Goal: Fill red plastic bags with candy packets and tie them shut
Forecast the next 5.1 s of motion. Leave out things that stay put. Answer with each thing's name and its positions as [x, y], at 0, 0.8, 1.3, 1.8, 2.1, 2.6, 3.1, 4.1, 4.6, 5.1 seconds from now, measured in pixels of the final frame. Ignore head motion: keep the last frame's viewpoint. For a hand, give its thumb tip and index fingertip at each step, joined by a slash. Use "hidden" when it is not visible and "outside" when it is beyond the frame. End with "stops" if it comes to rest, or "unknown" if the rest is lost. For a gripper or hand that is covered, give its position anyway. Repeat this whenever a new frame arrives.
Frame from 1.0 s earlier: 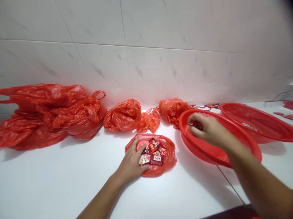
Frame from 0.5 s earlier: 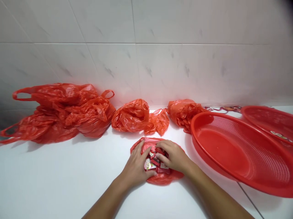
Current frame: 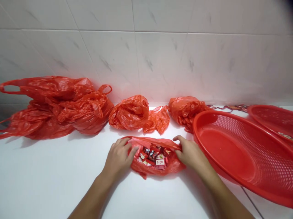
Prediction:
small red plastic bag: [155, 157] [150, 152] [146, 151] [149, 155] [151, 155] [152, 169] [158, 185] [155, 158] [151, 167] [153, 171]
left hand: [136, 146]/[136, 146] [122, 138]/[124, 143] [107, 139]/[110, 133] [131, 149]/[126, 147] [123, 140]/[122, 145] [98, 167]/[108, 129] [153, 161]/[145, 138] [158, 173]/[158, 152] [143, 148]/[145, 151] [155, 163]/[154, 172]
right hand: [178, 151]/[172, 141] [172, 140]/[181, 145] [178, 147]/[173, 130] [166, 144]/[169, 150] [190, 135]/[183, 142] [178, 140]/[179, 126] [165, 144]/[168, 129] [152, 159]/[159, 132] [164, 143]/[163, 154] [152, 172]/[150, 158]

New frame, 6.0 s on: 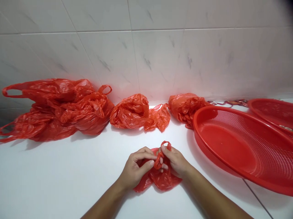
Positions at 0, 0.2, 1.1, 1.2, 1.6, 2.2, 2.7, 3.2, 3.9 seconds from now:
small red plastic bag: [158, 172] [158, 173] [150, 174] [150, 172] [150, 156] [147, 148] [148, 151] [154, 146] [154, 146]
left hand: [156, 162]/[160, 162] [155, 164]/[159, 170] [149, 150]/[149, 154] [145, 147]/[145, 150] [122, 137]/[116, 143] [133, 135]/[138, 137] [127, 134]/[127, 148] [156, 156]/[155, 140] [151, 152]/[154, 147]
right hand: [162, 146]/[160, 163] [157, 156]/[160, 163] [156, 160]/[149, 152] [159, 157]/[152, 149] [181, 134]/[179, 151] [171, 138]/[165, 136] [170, 135]/[170, 145] [159, 145]/[157, 146] [158, 147]/[156, 148]

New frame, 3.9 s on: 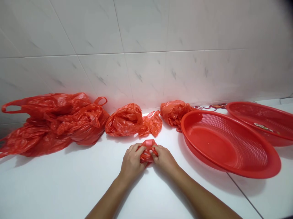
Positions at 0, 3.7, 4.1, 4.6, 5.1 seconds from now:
small red plastic bag: [152, 124] [152, 124] [150, 131] [156, 142] [151, 154]
pinkish red translucent plastic bag: hidden hidden hidden [132, 132] [117, 127]
left hand: [145, 157]/[148, 152] [85, 181]/[81, 171] [147, 148]/[145, 135] [150, 159]/[153, 155] [126, 140]/[123, 137]
right hand: [152, 151]/[150, 153] [165, 146]/[162, 137] [157, 141]/[159, 146] [161, 135]/[161, 130] [160, 138]/[160, 138]

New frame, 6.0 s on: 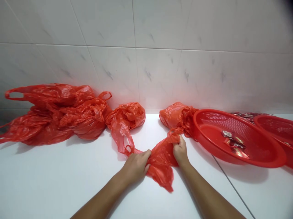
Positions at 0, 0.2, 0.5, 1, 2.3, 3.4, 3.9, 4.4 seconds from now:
small red plastic bag: [161, 161] [153, 151] [153, 152] [153, 154] [152, 159] [152, 151] [153, 152] [158, 163]
handful of candy packets: [235, 143] [235, 143] [235, 143] [235, 143] [235, 143] hidden [235, 140] [162, 149]
left hand: [145, 164]/[147, 164] [136, 154]/[142, 150] [137, 153]/[141, 157] [146, 156]/[149, 162] [147, 174]/[148, 144] [143, 168]/[143, 142] [144, 167]/[144, 142] [151, 176]/[154, 145]
right hand: [171, 137]/[170, 138] [172, 138]/[172, 139] [168, 149]/[168, 141] [162, 149]/[157, 151] [154, 175]/[154, 144] unknown

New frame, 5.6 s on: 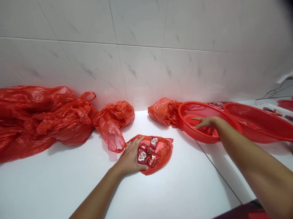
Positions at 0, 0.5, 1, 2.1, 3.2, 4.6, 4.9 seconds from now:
left hand: [145, 168]/[145, 138] [146, 168]/[145, 138] [146, 169]/[146, 139] [135, 144]/[132, 138] [138, 150]/[140, 147] [135, 144]/[132, 143] [130, 140]/[130, 144]
right hand: [194, 130]/[193, 122] [203, 137]/[199, 133] [210, 139]/[206, 135] [168, 144]/[172, 143] [171, 134]/[174, 136] [170, 131]/[173, 136] [175, 127]/[181, 135]

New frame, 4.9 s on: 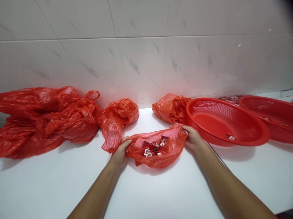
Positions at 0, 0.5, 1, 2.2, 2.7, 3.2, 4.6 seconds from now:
small red plastic bag: [156, 149] [159, 147] [157, 157] [158, 160] [156, 163] [156, 162] [155, 146]
left hand: [133, 139]/[133, 143] [127, 139]/[129, 131] [154, 153]/[153, 147] [147, 161]/[157, 154] [150, 146]/[151, 148] [154, 150]/[152, 150] [128, 134]/[131, 141]
right hand: [181, 126]/[188, 133] [191, 125]/[185, 118] [158, 147]/[156, 130] [162, 150]/[164, 171] [161, 150]/[158, 155] [156, 153]/[152, 157] [178, 124]/[179, 136]

